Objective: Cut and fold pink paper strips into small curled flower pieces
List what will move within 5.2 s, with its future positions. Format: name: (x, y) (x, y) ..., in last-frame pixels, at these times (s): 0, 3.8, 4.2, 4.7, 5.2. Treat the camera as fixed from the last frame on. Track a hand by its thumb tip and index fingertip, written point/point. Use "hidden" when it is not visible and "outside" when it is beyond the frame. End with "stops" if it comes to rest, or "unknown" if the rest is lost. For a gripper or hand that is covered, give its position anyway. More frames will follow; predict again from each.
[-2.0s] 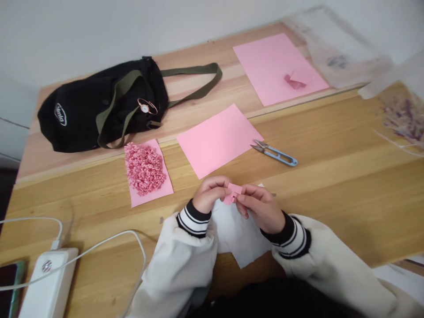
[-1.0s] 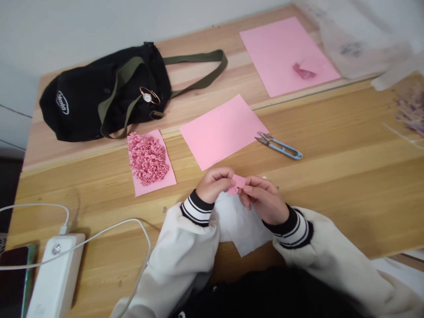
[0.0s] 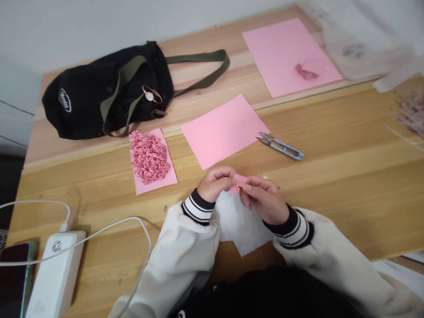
small fringed pink paper piece: (238, 183) (221, 204) (254, 209) (266, 213) (269, 216)
left hand: (238, 181)/(232, 188) (221, 203)/(223, 221) (256, 214)/(262, 229) (264, 209)/(265, 226) (271, 211)/(267, 230)

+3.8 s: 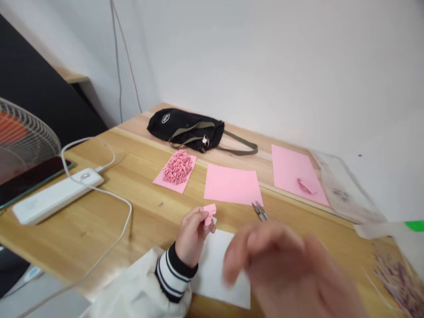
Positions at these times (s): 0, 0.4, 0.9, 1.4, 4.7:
small fringed pink paper piece: (209, 213) (225, 238) (231, 250) (232, 254) hidden
left hand: (210, 212)/(203, 225) (225, 238)/(223, 254) (231, 246)/(225, 259) (236, 249)/(225, 262) unknown
right hand: (288, 215)/(256, 236) (237, 248)/(232, 256) (240, 251)/(234, 258) (237, 254)/(234, 263) unknown

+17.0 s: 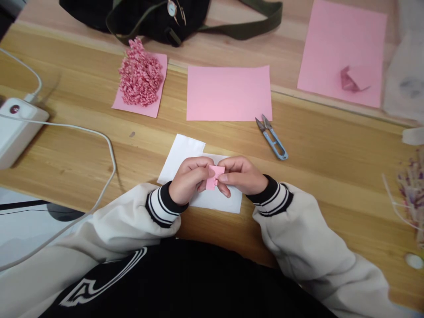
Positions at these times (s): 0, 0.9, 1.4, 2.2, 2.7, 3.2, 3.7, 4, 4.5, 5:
small fringed pink paper piece: (215, 176) (216, 172) (217, 173) (217, 173) (217, 173) (218, 173) (221, 174) (223, 171) (223, 170) (219, 172)
left hand: (217, 173)/(206, 181) (221, 169)/(211, 177) (216, 172)/(209, 178) (216, 173)/(211, 179) (217, 174)/(212, 180) (217, 174)/(214, 180) (221, 172)/(207, 182) (222, 172)/(213, 181) (223, 168)/(218, 174) (220, 165)/(212, 173)
right hand: (217, 179)/(219, 185) (221, 174)/(219, 179) (218, 174)/(218, 181) (217, 175)/(220, 182) (219, 172)/(218, 181) (218, 174)/(221, 181) (221, 174)/(223, 180) (223, 172)/(224, 177) (223, 169)/(224, 176) (222, 170)/(220, 178)

